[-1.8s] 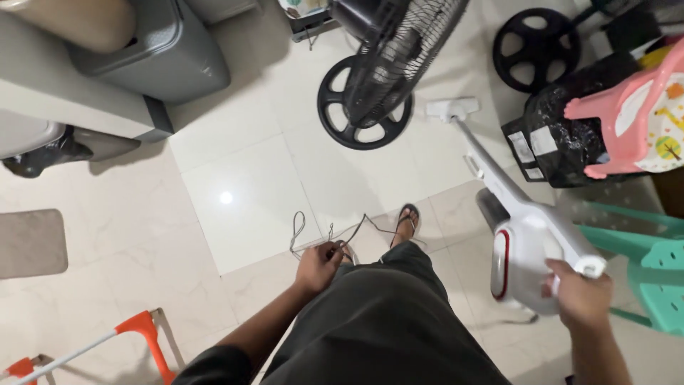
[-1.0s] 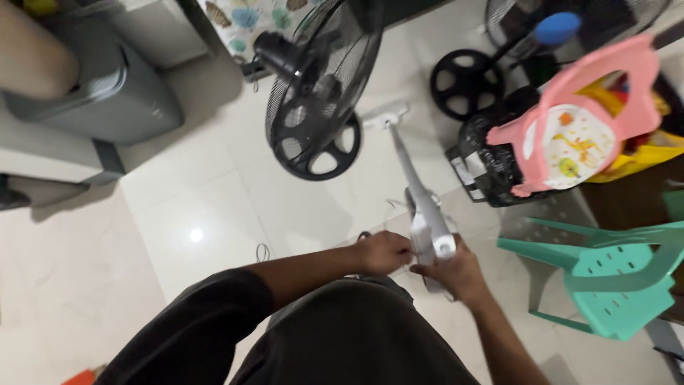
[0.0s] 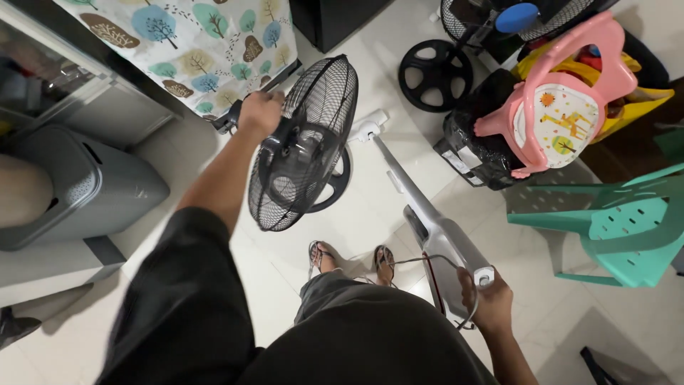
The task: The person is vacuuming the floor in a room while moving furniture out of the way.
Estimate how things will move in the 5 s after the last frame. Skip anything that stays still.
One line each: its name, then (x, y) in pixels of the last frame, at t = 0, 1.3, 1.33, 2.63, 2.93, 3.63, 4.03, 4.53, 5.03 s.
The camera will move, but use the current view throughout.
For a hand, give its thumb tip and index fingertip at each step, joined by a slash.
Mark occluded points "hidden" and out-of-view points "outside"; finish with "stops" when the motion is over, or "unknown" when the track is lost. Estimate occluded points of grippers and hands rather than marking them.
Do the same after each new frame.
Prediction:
white stick vacuum cleaner: (440, 237) (405, 198) (409, 197) (552, 216) (558, 200) (375, 167) (505, 212) (496, 209) (402, 164)
black pedestal fan: (302, 148) (232, 224) stops
gray power cord: (427, 258) (383, 242) (385, 240) (415, 288) (361, 287) (352, 304) (398, 267) (390, 286) (393, 294)
left hand: (278, 92)/(273, 104) (365, 219)/(345, 198) (394, 233)/(371, 204) (388, 265)/(382, 266) (366, 300)/(362, 301) (381, 297)/(377, 296) (409, 268)/(397, 270) (407, 283)/(399, 283) (417, 298)/(411, 293)
right hand: (460, 270)/(467, 280) (421, 226)/(430, 229) (422, 225)/(430, 229) (636, 233)/(637, 216) (660, 195)/(654, 184) (408, 162)/(408, 160) (554, 229)/(566, 239) (560, 225)/(563, 235) (428, 176)/(433, 166)

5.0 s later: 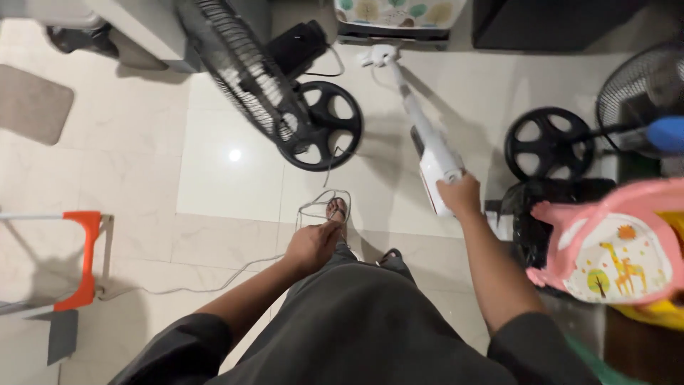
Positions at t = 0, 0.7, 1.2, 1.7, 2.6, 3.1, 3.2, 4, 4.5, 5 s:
white stick vacuum cleaner: (433, 152) outside (497, 198) (510, 317) (418, 132) (403, 265) (402, 292) (393, 278) (377, 307) (330, 325)
black pedestal fan: (280, 91) (280, 91) (280, 91) (280, 91) (280, 91) (280, 91) (280, 91) (263, 84) (276, 80) (344, 64)
gray power cord: (326, 214) (407, 246) (326, 263) (355, 252) (303, 193) (342, 206) (350, 223) (356, 263) (353, 247) (325, 272)
left hand: (339, 232)/(339, 228) (409, 251)/(404, 250) (326, 269)/(325, 267) (355, 257)/(351, 256) (311, 209)/(311, 208) (342, 211)/(344, 217) (350, 230)/(349, 235) (267, 37)/(254, 24) (276, 12)/(271, 15) outside
right hand: (444, 178)/(456, 177) outside (512, 219)/(515, 218) (535, 378)/outside (434, 155)/(436, 158) (405, 319)/(403, 329) (400, 346)/(408, 360) (392, 327)/(400, 336) (384, 367)/outside outside

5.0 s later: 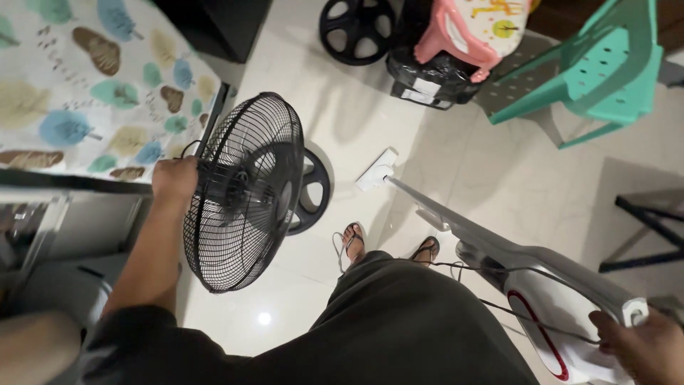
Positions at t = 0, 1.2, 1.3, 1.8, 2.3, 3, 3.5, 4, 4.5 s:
white stick vacuum cleaner: (524, 278) (471, 243) (494, 279) outside (533, 337) outside outside (624, 319) (646, 375)
black pedestal fan: (248, 190) (262, 152) stops
gray power cord: (465, 267) (462, 265) (444, 264) outside (356, 354) (432, 313) (476, 316) (559, 261) (624, 234)
left hand: (192, 158)/(191, 170) (472, 277)/(465, 264) (494, 294)/(493, 270) outside (353, 357)/(348, 355) (437, 318)/(423, 311) (480, 321)/(469, 314) (568, 264)/(555, 266) (631, 237)/(615, 239)
right hand: (596, 319)/(613, 331) (485, 269)/(490, 260) (508, 303)/(513, 291) outside (545, 367)/(547, 369) outside outside (650, 366)/(645, 365) outside

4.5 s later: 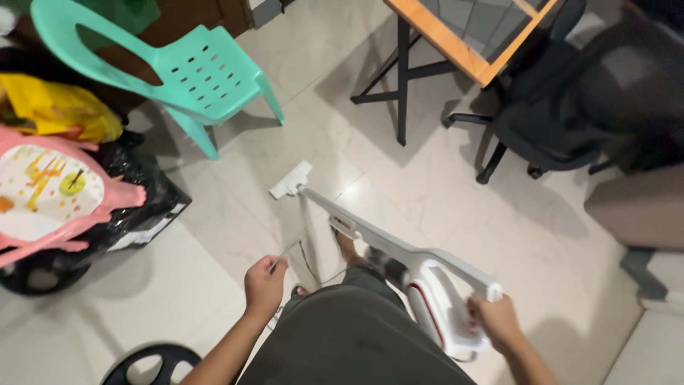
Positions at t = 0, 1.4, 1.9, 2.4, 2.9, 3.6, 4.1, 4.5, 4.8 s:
white stick vacuum cleaner: (425, 278) (487, 250) (340, 214) (468, 253) (443, 217) (452, 226) (496, 243) (414, 147) (439, 167)
gray power cord: (280, 260) (317, 308) (309, 335) (316, 289) (340, 295) (323, 260) (363, 245) (352, 230) (366, 194)
left hand: (284, 258)/(283, 266) (318, 308)/(322, 312) (313, 334)/(318, 333) (321, 290)/(324, 293) (344, 295)/(347, 296) (327, 261)/(329, 263) (368, 247)/(369, 250) (357, 226)/(357, 231) (371, 194)/(370, 199)
right hand: (471, 301)/(470, 306) (555, 260)/(555, 253) (376, 219)/(380, 219) (525, 279)/(533, 271) (479, 234)/(482, 233) (485, 248)/(490, 251) (549, 264)/(548, 267) (437, 159)/(441, 161) (471, 184)/(474, 188)

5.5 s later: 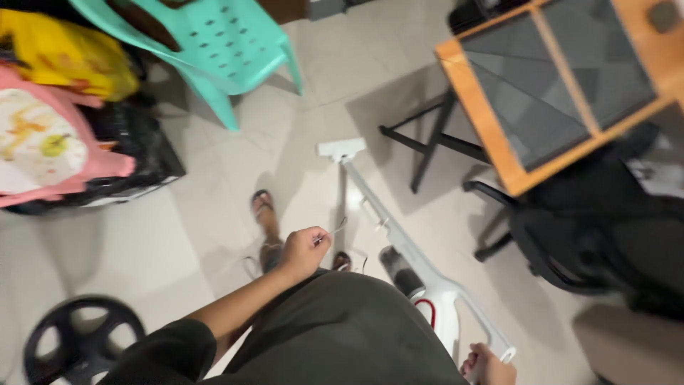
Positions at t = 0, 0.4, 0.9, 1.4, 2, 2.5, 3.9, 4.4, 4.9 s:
white stick vacuum cleaner: (430, 294) (363, 157) (341, 101) (354, 62) (400, 16) outside outside (389, 13) (385, 33)
gray power cord: (327, 234) (201, 174) (194, 114) (238, 63) outside outside (231, 33) (244, 23) (199, 39)
left hand: (328, 239)/(328, 238) (203, 175)/(206, 181) (197, 116)/(200, 123) (241, 64)/(243, 73) outside outside/(261, 7) (224, 32)/(223, 38) (244, 26)/(244, 32) (198, 42)/(201, 48)
right hand: (478, 350)/(478, 353) (388, 183)/(389, 186) (342, 137)/(354, 134) (346, 95)/(356, 94) (379, 49)/(393, 42) (393, 10)/(399, 8) (405, 1)/outside (343, 20)/(355, 27) (370, 40)/(371, 45)

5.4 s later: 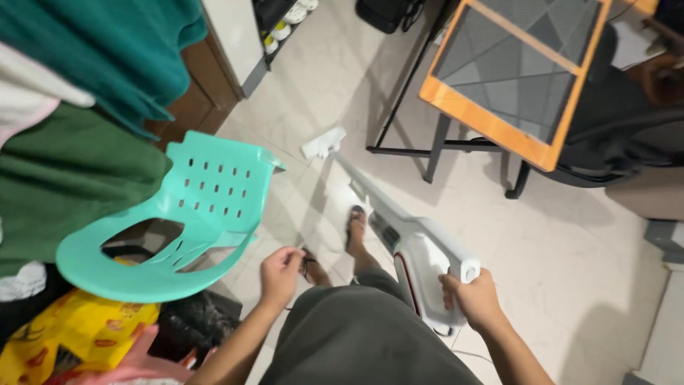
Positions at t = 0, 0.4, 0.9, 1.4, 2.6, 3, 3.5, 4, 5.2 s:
white stick vacuum cleaner: (411, 246) (388, 212) (529, 375) outside outside (677, 316) outside (634, 179) (636, 208)
gray power cord: (296, 251) (326, 292) (418, 345) outside (608, 282) outside outside outside outside
left hand: (299, 251)/(302, 254) (331, 295)/(330, 299) (424, 346)/(418, 344) outside (607, 282)/(604, 283) outside outside outside outside
right hand: (442, 278)/(443, 281) (405, 239)/(408, 244) outside outside outside outside outside (647, 193)/(641, 190) (643, 234)/(638, 226)

